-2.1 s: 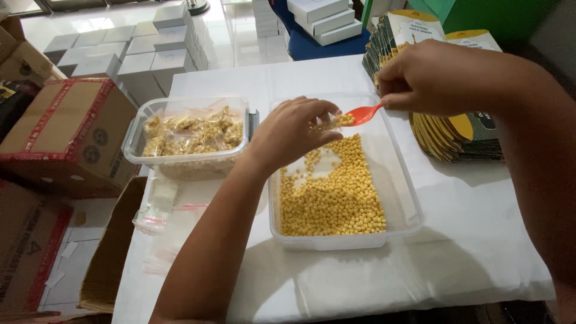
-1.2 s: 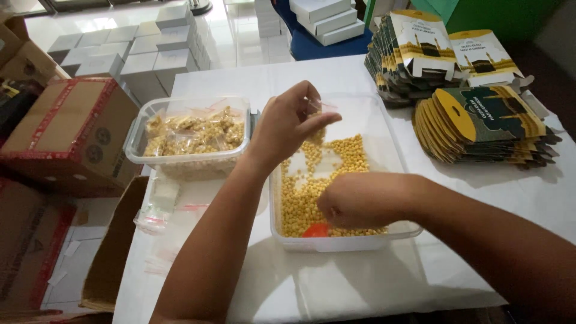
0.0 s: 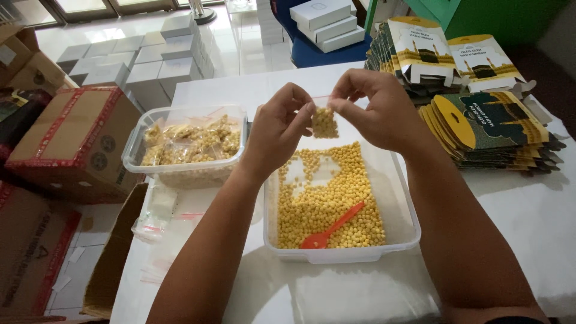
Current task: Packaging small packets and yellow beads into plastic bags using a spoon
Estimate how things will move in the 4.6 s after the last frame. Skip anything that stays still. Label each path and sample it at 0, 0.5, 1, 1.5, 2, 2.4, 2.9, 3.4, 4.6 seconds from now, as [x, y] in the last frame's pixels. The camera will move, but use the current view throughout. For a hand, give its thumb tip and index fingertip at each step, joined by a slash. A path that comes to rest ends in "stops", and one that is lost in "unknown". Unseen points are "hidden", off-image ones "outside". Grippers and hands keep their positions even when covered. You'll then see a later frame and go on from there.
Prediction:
small clear zip bag: [324, 118] [328, 123] [325, 125] [267, 93] hidden hidden hidden hidden hidden
small clear zip bag: hidden hidden hidden hidden hidden hidden [153, 273] [239, 144] [322, 113]
left hand: [312, 104]/[313, 103] [318, 108]/[315, 112] [318, 109]/[313, 114] [268, 88]/[264, 76] [138, 103]/[146, 105] [161, 181]/[164, 174] [155, 284]/[149, 287] [242, 160]/[242, 113] [318, 109]/[312, 113]
right hand: [331, 102]/[333, 104] [324, 106]/[330, 110] [335, 108]/[339, 111] [323, 104]/[331, 121] [321, 122]/[334, 130] [323, 118]/[334, 126] [320, 121]/[334, 129] [335, 142]/[339, 140] [334, 110]/[331, 117]

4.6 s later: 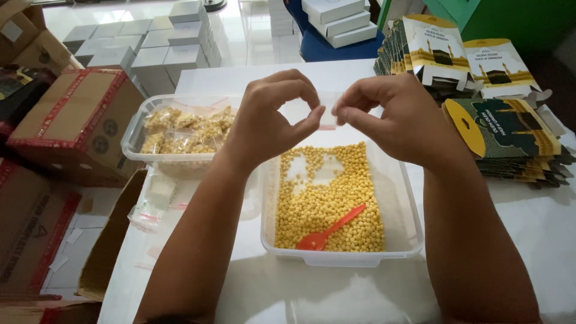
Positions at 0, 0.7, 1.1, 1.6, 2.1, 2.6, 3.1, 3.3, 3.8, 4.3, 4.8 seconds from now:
small clear zip bag: [328, 112] [328, 121] [326, 113] [332, 112] [335, 109] [341, 112] [341, 107] [342, 113] [337, 117] [343, 104] [348, 113]
left hand: [324, 108]/[317, 112] [339, 114]/[335, 137] [328, 108]/[326, 127] [328, 110]/[322, 124] [331, 110]/[321, 124] [336, 121]/[329, 123] [339, 125]/[342, 92] [348, 121]/[346, 102] [355, 128]/[347, 104] [355, 120]/[344, 93] [356, 123]/[352, 106]
right hand: [340, 110]/[337, 117] [319, 124]/[330, 132] [327, 113]/[326, 120] [334, 111]/[338, 120] [343, 113]/[353, 118] [342, 116]/[348, 126] [338, 108]/[351, 123] [325, 103]/[363, 126] [341, 117]/[340, 136] [339, 102]/[359, 131] [342, 107]/[366, 133]

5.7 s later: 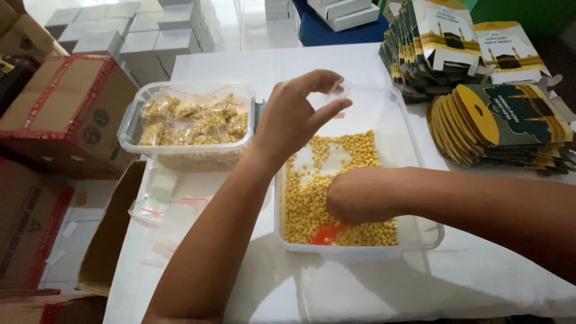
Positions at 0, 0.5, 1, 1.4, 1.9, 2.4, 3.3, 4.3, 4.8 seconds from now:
red plastic spoon: [329, 231] [318, 222] [360, 178] [394, 135] [381, 135] [346, 215] [398, 131] [388, 127] [383, 129]
small clear zip bag: [337, 95] [338, 91] [338, 130] [336, 146] [334, 145] [337, 112] [331, 135] [335, 140] [333, 139]
left hand: [350, 102]/[340, 82] [348, 99]/[342, 76] [350, 143]/[348, 127] [343, 159]/[344, 141] [343, 156]/[343, 143] [343, 98]/[343, 89] [349, 146]/[346, 126] [349, 153]/[344, 134] [350, 148]/[345, 136]
right hand: [350, 212]/[355, 215] [324, 207]/[332, 216] [374, 172]/[375, 181] [411, 132]/[412, 135] [396, 128]/[403, 136] [364, 201]/[365, 204] [414, 126]/[421, 133] [404, 123]/[414, 130] [399, 124]/[413, 129]

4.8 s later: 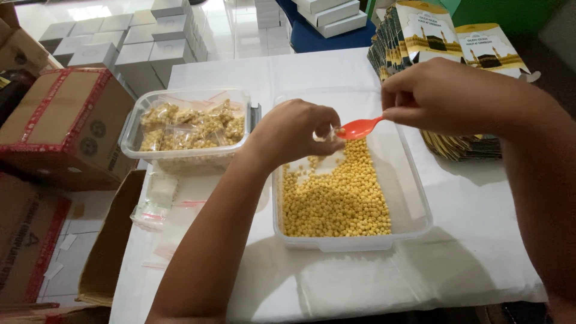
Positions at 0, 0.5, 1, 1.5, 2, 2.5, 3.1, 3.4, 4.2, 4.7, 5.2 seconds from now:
red plastic spoon: [371, 124] [349, 189] [333, 213] [382, 128] [370, 120] [374, 116] [350, 193] [349, 213] stops
small clear zip bag: [326, 137] [334, 125] [322, 118] [325, 131] [324, 133] [323, 133] [325, 133] [323, 132] [338, 114] [333, 109] [338, 112]
left hand: [342, 144]/[337, 134] [341, 119]/[339, 107] [333, 110]/[337, 93] [338, 141]/[336, 124] [342, 144]/[343, 125] [340, 144]/[344, 117] [337, 131]/[333, 115] [338, 117]/[323, 114] [330, 99]/[328, 98] [328, 94]/[326, 94] [333, 97]/[330, 99]
right hand: [386, 120]/[399, 124] [362, 177]/[365, 181] [342, 200]/[350, 208] [402, 124]/[407, 132] [389, 115]/[394, 121] [389, 115]/[399, 116] [362, 183]/[362, 184] [330, 140]/[336, 129] [343, 95]/[343, 100] [350, 93]/[346, 99] [344, 95]/[343, 99]

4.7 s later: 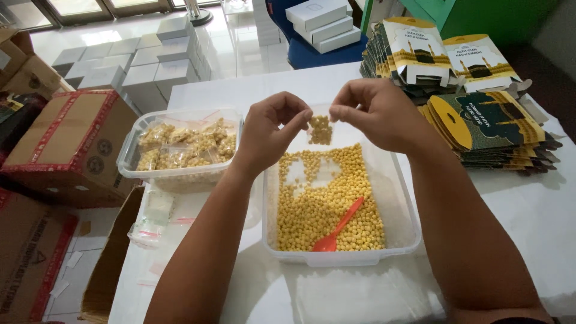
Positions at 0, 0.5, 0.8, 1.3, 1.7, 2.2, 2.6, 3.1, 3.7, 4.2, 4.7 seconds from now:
small clear zip bag: [320, 126] [324, 129] [327, 135] [312, 122] [192, 106] hidden hidden hidden hidden hidden hidden
small clear zip bag: hidden hidden hidden hidden hidden hidden [149, 274] [158, 244] [316, 148] [307, 131] [314, 138]
left hand: [313, 112]/[312, 113] [318, 115]/[315, 117] [319, 121]/[317, 122] [318, 132]/[305, 102] [192, 94]/[165, 55] [172, 183]/[175, 157] [140, 293]/[150, 270] [151, 247]/[153, 252] [327, 129]/[303, 147] [304, 126]/[303, 122] [322, 131]/[320, 153]
right hand: [335, 110]/[332, 116] [329, 112]/[329, 116] [322, 123]/[327, 125] [326, 110]/[328, 114] [317, 123]/[328, 130] [315, 132]/[327, 137] [316, 131]/[327, 137] [316, 141]/[329, 142] [313, 138]/[320, 151] [319, 132]/[317, 145] [311, 141]/[316, 145]

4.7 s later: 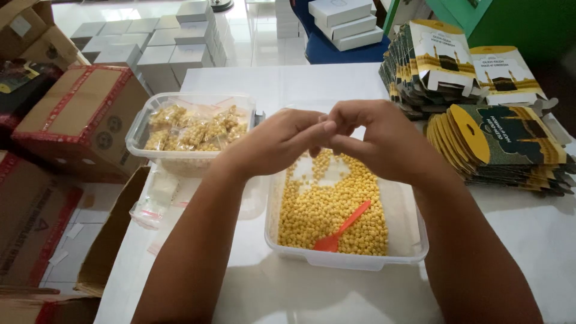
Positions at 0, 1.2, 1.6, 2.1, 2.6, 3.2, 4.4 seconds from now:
small clear zip bag: [325, 135] [329, 119] [334, 115] [340, 117] [338, 120] stops
left hand: [334, 129]/[329, 151] [325, 106]/[319, 121] [328, 115]/[319, 125] [333, 121]/[320, 132] [329, 134]/[335, 102] [338, 133]/[341, 103] [343, 123]/[339, 105]
right hand: [322, 139]/[326, 143] [331, 115]/[334, 124] [339, 119]/[350, 129] [339, 119]/[343, 127] [338, 121]/[343, 141] [332, 108]/[347, 139] [334, 200]/[336, 196]

